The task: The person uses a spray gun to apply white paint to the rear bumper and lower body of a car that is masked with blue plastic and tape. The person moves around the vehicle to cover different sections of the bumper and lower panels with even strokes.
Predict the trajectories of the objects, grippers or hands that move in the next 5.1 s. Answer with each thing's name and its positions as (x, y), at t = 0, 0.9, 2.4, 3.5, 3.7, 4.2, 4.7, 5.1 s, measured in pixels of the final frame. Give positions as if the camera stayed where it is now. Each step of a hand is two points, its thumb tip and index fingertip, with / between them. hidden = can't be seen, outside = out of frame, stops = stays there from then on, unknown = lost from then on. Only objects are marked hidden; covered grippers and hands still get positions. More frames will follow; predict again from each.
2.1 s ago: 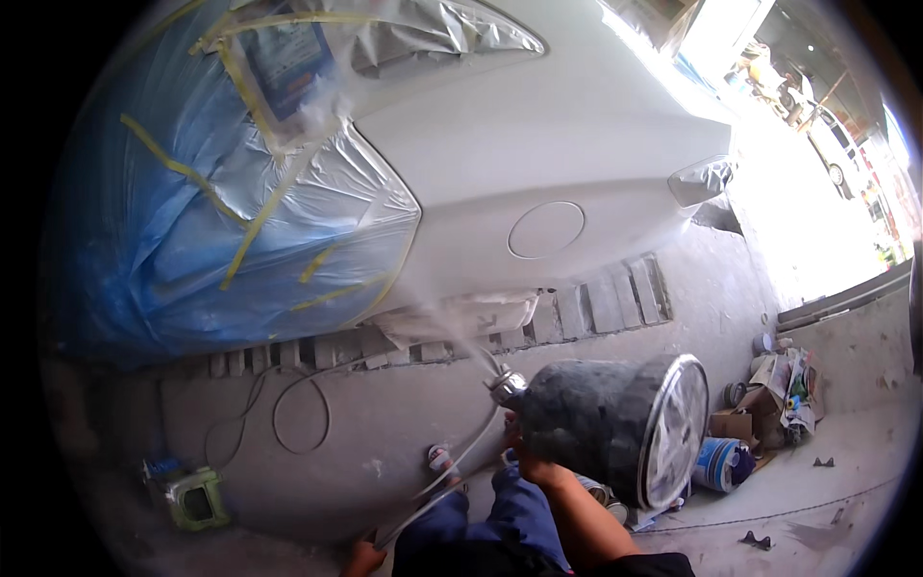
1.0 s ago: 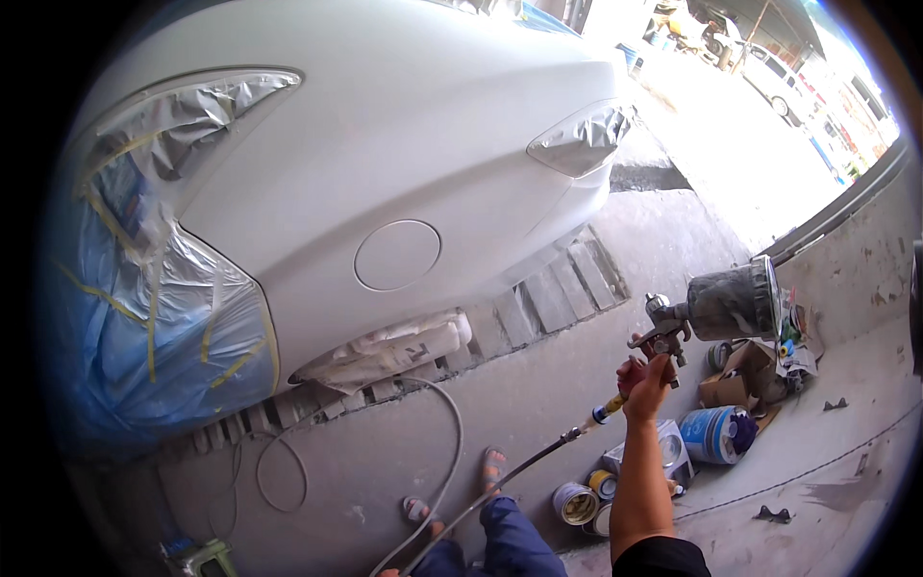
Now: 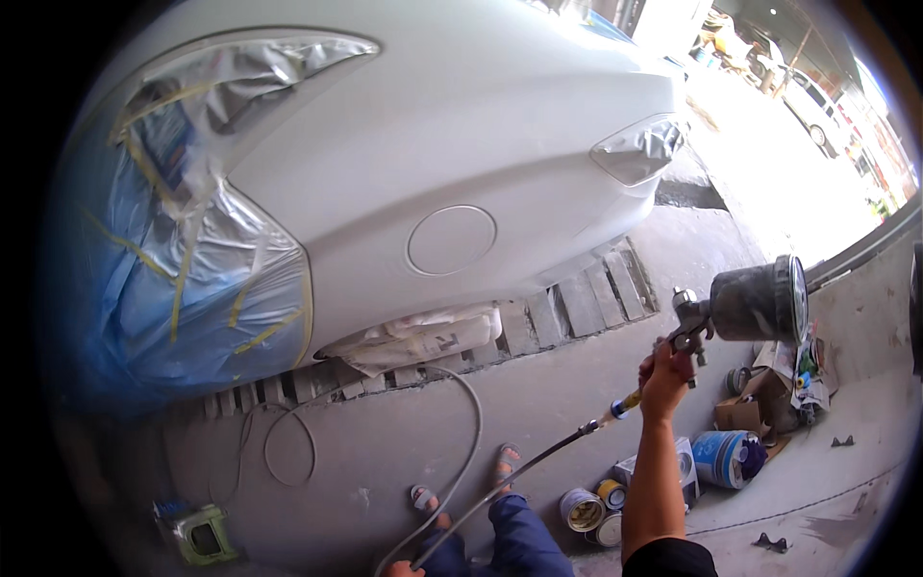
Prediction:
spray gun with paint cup: (728, 310) (713, 318) (716, 318) (688, 338) (667, 341) (509, 433) (623, 383) (473, 473)
grey air hose: (467, 462) (474, 443) (467, 452) (470, 449) (466, 451) (457, 477) (460, 457) (441, 499)
left hand: (416, 568)/(411, 568) (432, 572)/(424, 571) (439, 563)/(434, 561) (436, 571)/(429, 569) (440, 572)/(430, 573) outside outside/(426, 576) outside
right hand: (662, 345)/(657, 342) (639, 360)/(643, 351) (658, 342)/(651, 349) (634, 365)/(628, 370) (612, 371)/(609, 377) (461, 461)/(459, 461) (569, 407)/(566, 415) (442, 473)/(439, 473)

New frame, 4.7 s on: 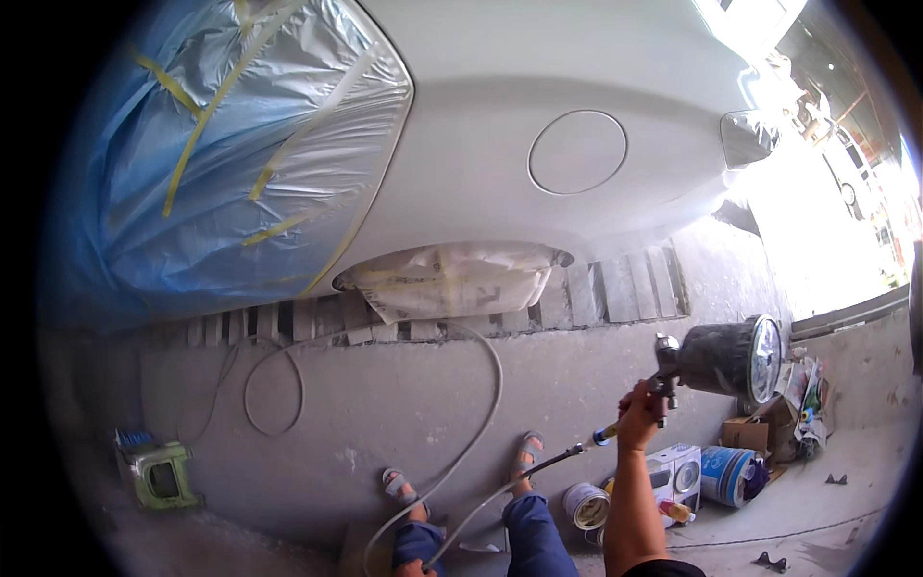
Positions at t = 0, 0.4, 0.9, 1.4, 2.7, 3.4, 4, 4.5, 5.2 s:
spray gun with paint cup: (704, 364) (524, 449) (691, 365) (550, 416) (335, 362) (426, 398) (428, 401) (535, 433) (771, 459)
grey air hose: (482, 430) (445, 477) (486, 426) (470, 442) (411, 469) (406, 478) (418, 477) (465, 435) (475, 429)
left hand: (433, 570)/(420, 567) outside (428, 567)/(418, 562) (413, 571)/(406, 568) (413, 558)/(405, 550) (412, 556)/(404, 548) (391, 560)/(385, 553) (378, 561)/(373, 556) (360, 551)/(355, 545)
right hand: (643, 383)/(636, 392) (483, 446)/(478, 445) (628, 381)/(622, 391) (490, 431)/(486, 430) (376, 381)/(371, 364) (427, 411)/(426, 388) (413, 430)/(403, 419) (478, 473)/(473, 472) (683, 481)/(692, 455)

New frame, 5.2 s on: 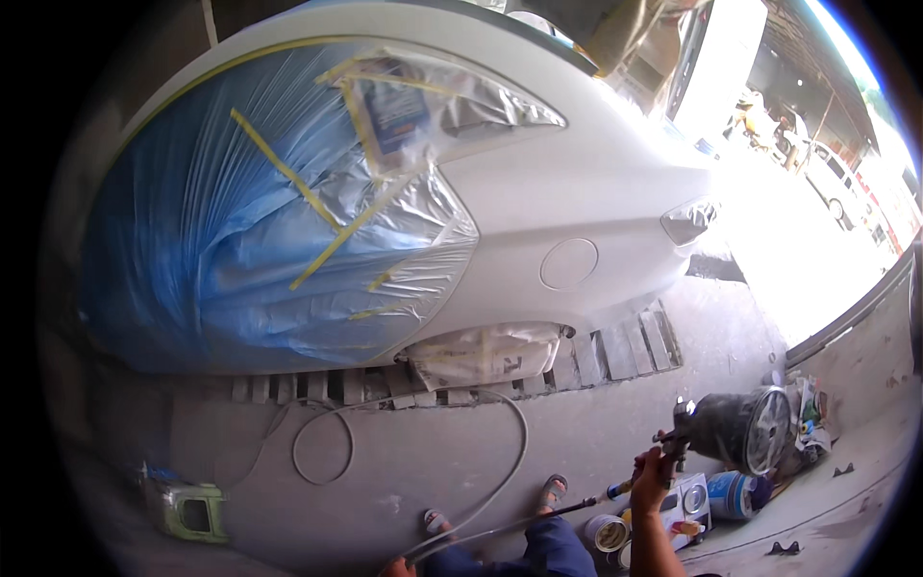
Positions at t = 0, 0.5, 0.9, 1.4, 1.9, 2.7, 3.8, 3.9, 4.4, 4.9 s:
spray gun with paint cup: (718, 430) (687, 449) (713, 417) (701, 416) (695, 426) (769, 437) (821, 328) (813, 318) (808, 282) (813, 308)
grey air hose: (516, 464) (535, 460) (517, 447) (496, 439) (491, 438) (556, 439) (602, 400) (601, 408) (647, 428) (647, 446)
left hand: (417, 567)/(413, 563) (430, 548)/(425, 541) (429, 506)/(426, 500) (386, 468)/(386, 462) (384, 460)/(386, 454) (458, 468)/(451, 463) (593, 435)/(582, 437) (605, 449)/(594, 451) (683, 499)/(672, 502) (721, 541)/(718, 548)
right hand: (656, 450)/(661, 435) (642, 460)/(638, 466) (652, 430)/(653, 419) (615, 423)/(628, 409) (607, 425)/(620, 412) (724, 437)/(718, 426) (789, 332)/(781, 328) (787, 328)/(778, 323) (797, 308)/(788, 302) (800, 336)/(790, 330)

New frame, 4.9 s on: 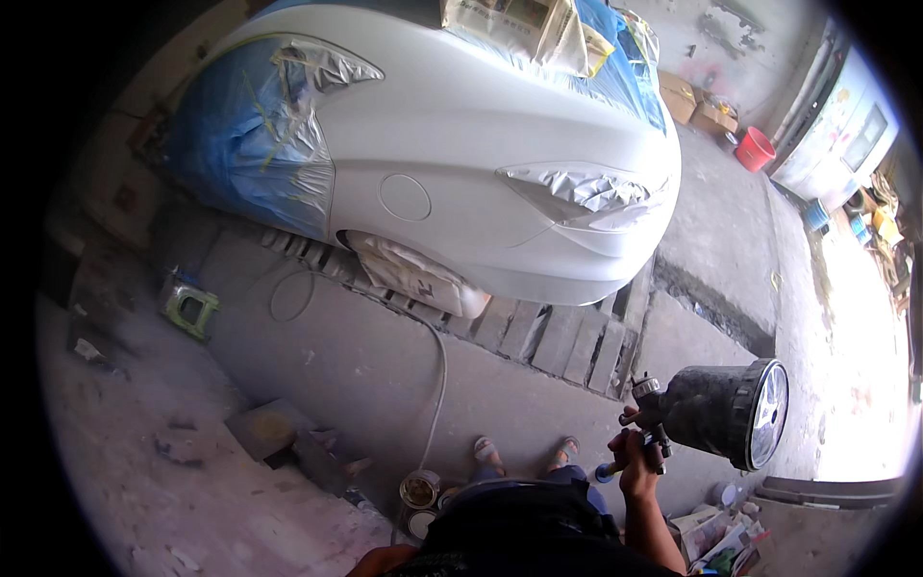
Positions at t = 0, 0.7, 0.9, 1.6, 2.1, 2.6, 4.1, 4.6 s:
spray gun with paint cup: (699, 413) (719, 388) (702, 371) (717, 303) (756, 291) (757, 233) (672, 381) (661, 397)
grey air hose: (437, 411) (472, 413) (483, 415) (470, 404) (466, 407) (480, 393) (463, 398) (462, 396)
left hand: (423, 557)/(422, 562) (452, 571)/(447, 576) (457, 546)/(449, 553) (463, 507)/(451, 507) (467, 510)/(455, 510) (502, 493)/(489, 494) (450, 505)/(445, 493) (448, 499)/(444, 489)
right hand: (634, 432)/(633, 413) (668, 416)/(665, 398) (655, 407)/(652, 407) (673, 351)/(667, 352) (705, 340)/(698, 346) (731, 290)/(725, 304) (614, 379)/(616, 375) (608, 389)/(609, 386)

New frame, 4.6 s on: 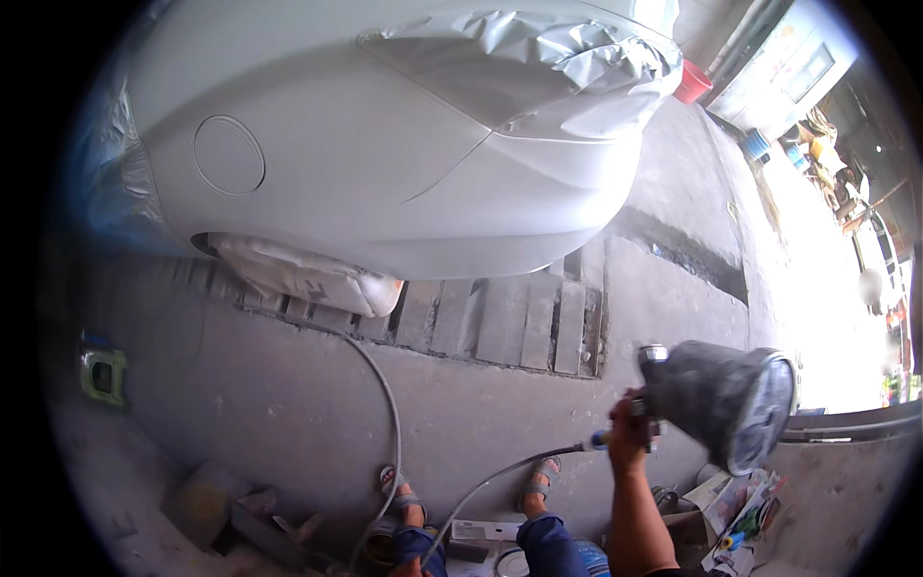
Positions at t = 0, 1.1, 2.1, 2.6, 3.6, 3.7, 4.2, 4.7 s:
spray gun with paint cup: (704, 400) (587, 427) (709, 398) (486, 441) (403, 433) (386, 423) (621, 409) (389, 418)
grey air hose: (398, 433) (383, 434) (394, 439) (395, 437) (369, 360) (358, 348) (391, 434) (357, 355)
left hand: (426, 572)/(416, 560) (422, 573)/(412, 562) (422, 569)/(414, 556) (420, 572)/(411, 560) (415, 570)/(406, 558) (417, 571)/(407, 559) (419, 564)/(411, 552) (401, 536)/(393, 527)
right hand: (621, 404)/(619, 396) (516, 424)/(525, 405) (635, 400)/(629, 401) (456, 428)/(461, 424) (411, 411)/(412, 405) (405, 408)/(407, 403) (561, 414)/(563, 410) (399, 397)/(404, 385)

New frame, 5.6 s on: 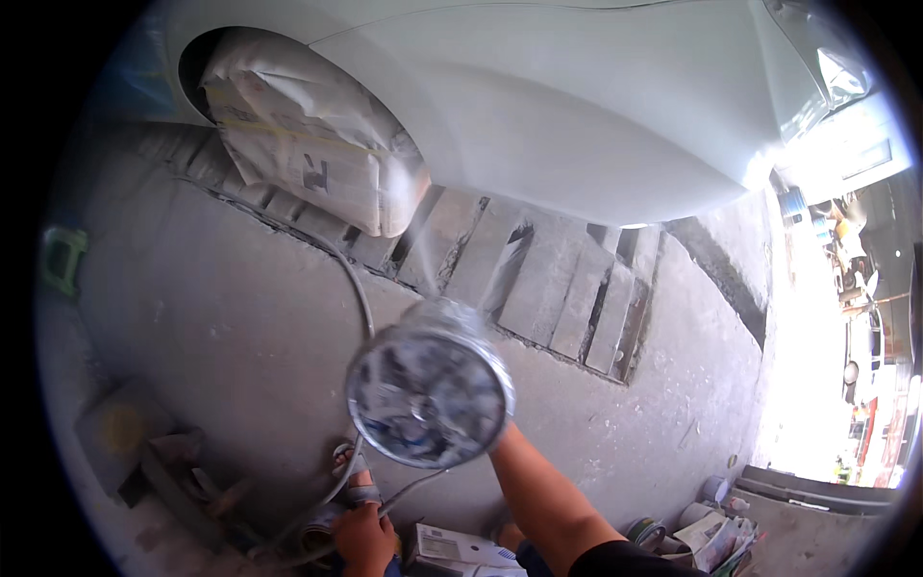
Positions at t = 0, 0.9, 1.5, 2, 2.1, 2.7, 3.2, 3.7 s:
spray gun with paint cup: (430, 382) (574, 343) (673, 391) (497, 303) (519, 294) (609, 347) (605, 313) (677, 384)
grey air hose: (365, 317) (367, 380) (372, 387) (369, 386) (374, 390) (373, 391) (386, 395) (391, 396)
left hand: (385, 519)/(376, 511) (246, 531)/(232, 526) (306, 566)/(290, 547) (268, 554)/(256, 545) (271, 550)/(259, 542) (240, 535)/(227, 533) (293, 547)/(277, 546) (293, 572)/(277, 564)
right hand: (450, 373)/(463, 349) (488, 368)/(492, 367) (605, 380)/(598, 383) (449, 339)/(447, 342) (468, 334)/(463, 339) (557, 343)/(546, 350) (559, 331)/(550, 339) (624, 383)/(633, 382)

